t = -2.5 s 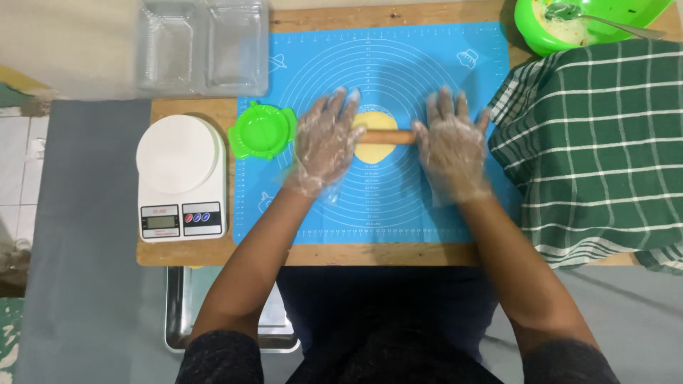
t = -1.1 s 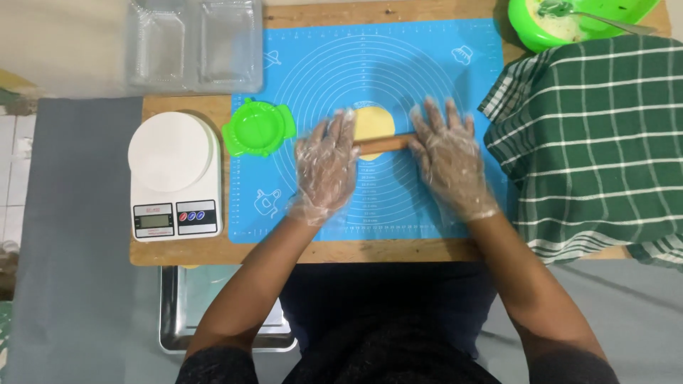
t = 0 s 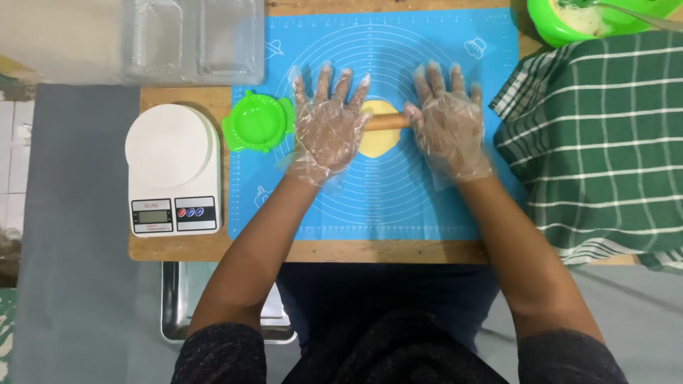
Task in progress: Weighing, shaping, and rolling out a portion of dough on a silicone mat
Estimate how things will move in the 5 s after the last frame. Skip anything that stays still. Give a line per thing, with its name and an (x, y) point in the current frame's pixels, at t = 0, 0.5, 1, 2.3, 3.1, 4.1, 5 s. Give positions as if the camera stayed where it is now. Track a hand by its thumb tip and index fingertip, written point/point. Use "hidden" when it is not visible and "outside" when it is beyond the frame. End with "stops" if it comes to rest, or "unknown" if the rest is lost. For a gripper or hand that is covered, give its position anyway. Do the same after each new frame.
wooden rolling pin: (385, 122) (383, 142) (380, 147) (376, 162) (386, 126) (380, 136) (377, 125)
left hand: (369, 111)/(367, 76) (353, 145)/(354, 120) (361, 96)/(360, 68) (358, 144)/(330, 135) (365, 100)/(353, 63) (351, 120)/(335, 85) (352, 102)/(339, 68)
right hand: (405, 104)/(418, 69) (407, 160)/(419, 126) (409, 141)/(422, 107) (405, 170)/(416, 138) (402, 84)/(413, 49) (408, 109)/(424, 66) (398, 92)/(414, 52)

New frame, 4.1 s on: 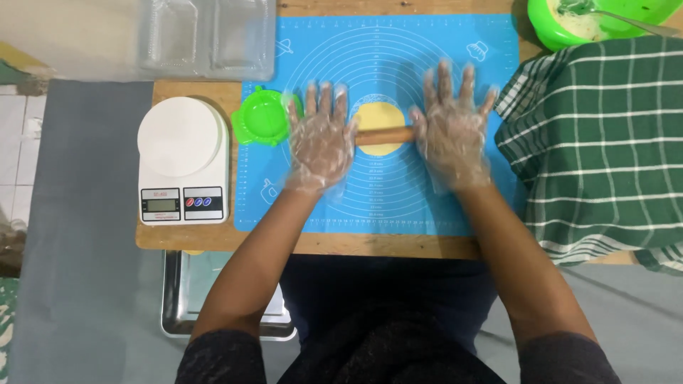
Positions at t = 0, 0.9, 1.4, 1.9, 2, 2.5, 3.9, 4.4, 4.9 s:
wooden rolling pin: (384, 135) (382, 126) (382, 153) (388, 122) (386, 126) (382, 147) (398, 137) (389, 145) (393, 102)
left hand: (357, 120)/(342, 86) (358, 103)/(347, 69) (353, 148)/(348, 117) (373, 80)/(367, 44) (371, 82)/(364, 47) (361, 145)/(358, 108) (342, 102)/(361, 81) (368, 148)/(368, 113) (365, 83)/(354, 48)
right hand: (412, 110)/(428, 70) (403, 94)/(419, 57) (410, 155)/(419, 124) (418, 98)/(438, 69) (412, 106)/(431, 76) (403, 150)/(413, 116) (422, 120)/(438, 86) (422, 141)/(438, 108) (405, 50)/(419, 12)

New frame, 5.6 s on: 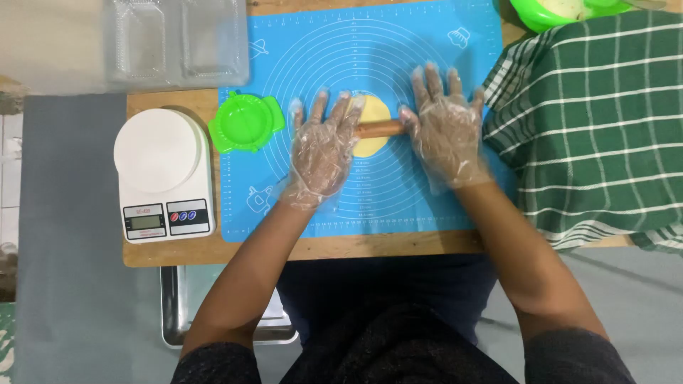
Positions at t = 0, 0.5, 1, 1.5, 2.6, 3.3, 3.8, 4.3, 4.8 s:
wooden rolling pin: (380, 129) (370, 146) (375, 104) (371, 106) (369, 153) (371, 112) (372, 146) (366, 133) (363, 128)
left hand: (355, 135)/(361, 100) (340, 151)/(336, 126) (362, 66)/(356, 26) (359, 68)/(360, 30) (335, 157)/(334, 137) (345, 94)/(334, 59) (351, 148)/(353, 112) (339, 110)/(323, 76) (338, 92)/(328, 61)
right hand: (401, 108)/(416, 69) (397, 147)/(411, 114) (400, 68)/(423, 35) (396, 79)/(419, 44) (397, 170)/(405, 137) (384, 66)/(395, 30) (399, 140)/(417, 104) (393, 114)/(406, 78) (386, 105)/(409, 70)

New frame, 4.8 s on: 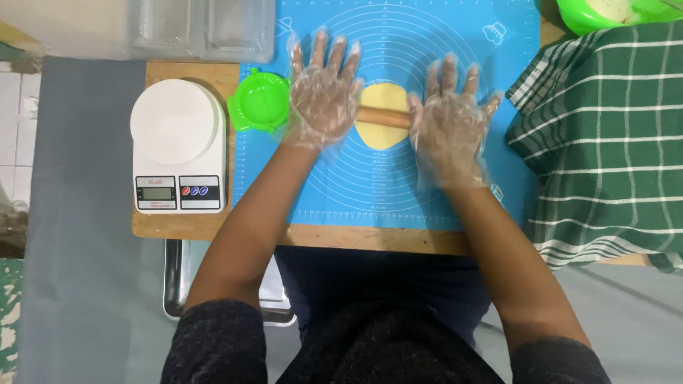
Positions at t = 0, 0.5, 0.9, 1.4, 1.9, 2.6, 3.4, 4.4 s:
wooden rolling pin: (383, 117) (380, 142) (388, 140) (396, 120) (391, 138) (396, 91) (386, 133) (387, 118)
left hand: (362, 77)/(355, 43) (354, 136)/(354, 95) (363, 123)/(363, 86) (383, 91)/(382, 55) (371, 134)/(366, 89) (369, 77)/(362, 38) (351, 135)/(354, 111) (362, 101)/(366, 58)
right hand: (410, 95)/(438, 60) (407, 161)/(414, 119) (409, 155)/(430, 118) (424, 114)/(448, 79) (417, 146)/(438, 102) (411, 36)/outside (414, 145)/(433, 113) (407, 122)/(427, 81)

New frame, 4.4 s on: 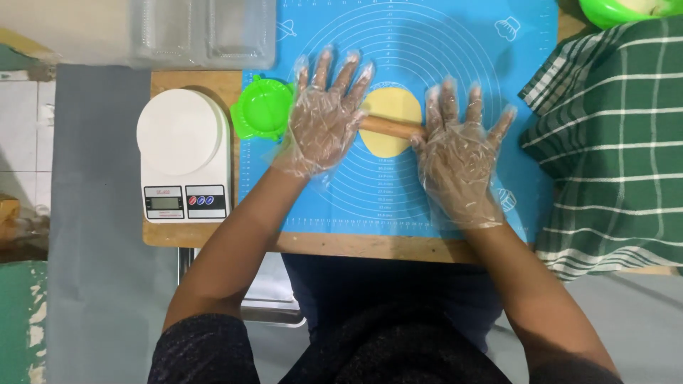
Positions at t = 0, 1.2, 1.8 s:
wooden rolling pin: (391, 127) (386, 125) (378, 88)
left hand: (365, 110)/(369, 65) (357, 113)/(344, 77) (345, 79)/(327, 42)
right hand: (412, 131)/(432, 88) (412, 114)/(432, 68) (376, 28)/outside

